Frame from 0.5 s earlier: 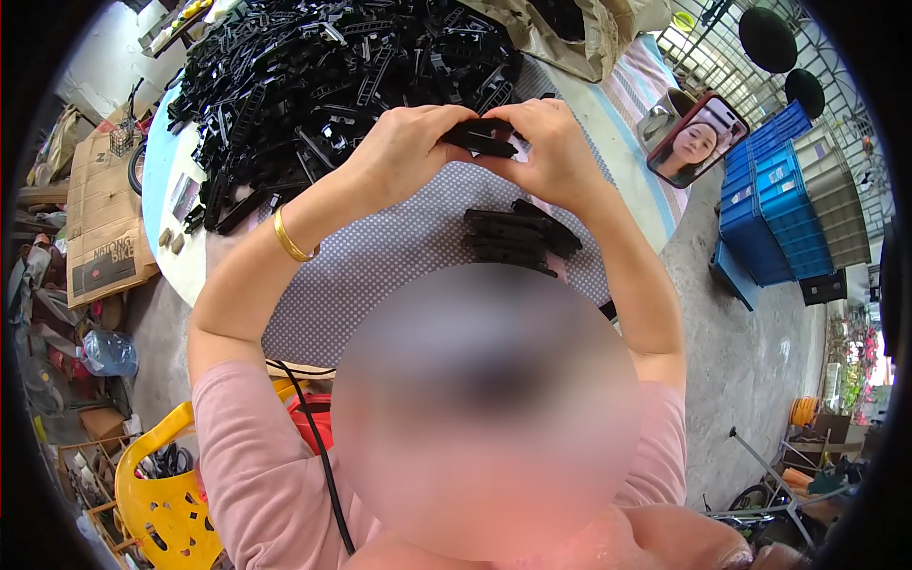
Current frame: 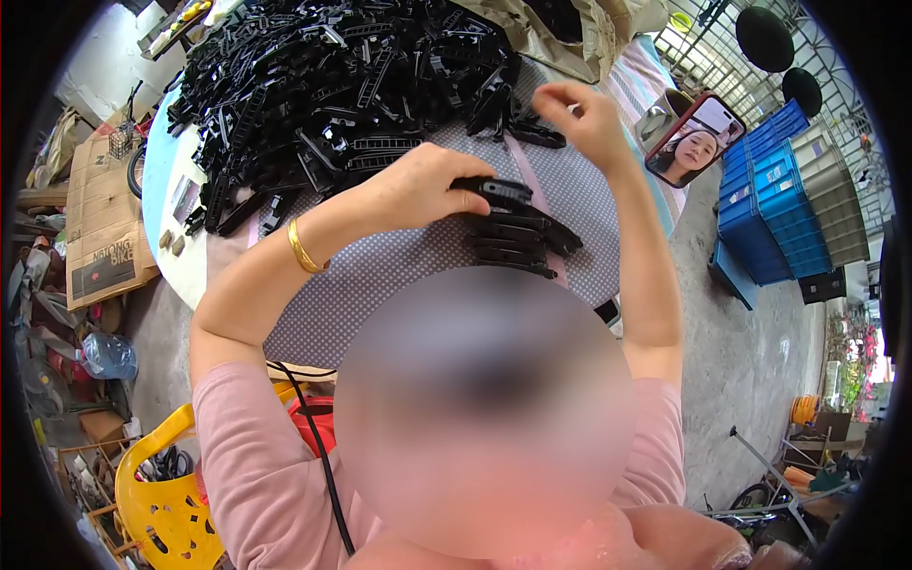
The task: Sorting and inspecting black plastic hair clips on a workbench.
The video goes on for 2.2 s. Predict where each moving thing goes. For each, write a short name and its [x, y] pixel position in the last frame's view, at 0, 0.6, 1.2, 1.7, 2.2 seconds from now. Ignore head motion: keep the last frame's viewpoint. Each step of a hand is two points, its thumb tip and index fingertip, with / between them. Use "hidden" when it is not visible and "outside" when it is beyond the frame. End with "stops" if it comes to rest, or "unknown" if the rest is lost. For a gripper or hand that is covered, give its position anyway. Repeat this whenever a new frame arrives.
black plastic hair clip: [537, 134] [525, 129] [514, 100] [500, 105] [498, 108]
left hand: [479, 200]/[487, 173] [459, 80]/[448, 61] [456, 107]/[457, 94] [461, 109]/[468, 90] [462, 99]/[469, 86]
right hand: [532, 115]/[533, 97] [518, 142]/[524, 118] [519, 105]/[521, 72] [499, 122]/[502, 92] [491, 125]/[497, 94]

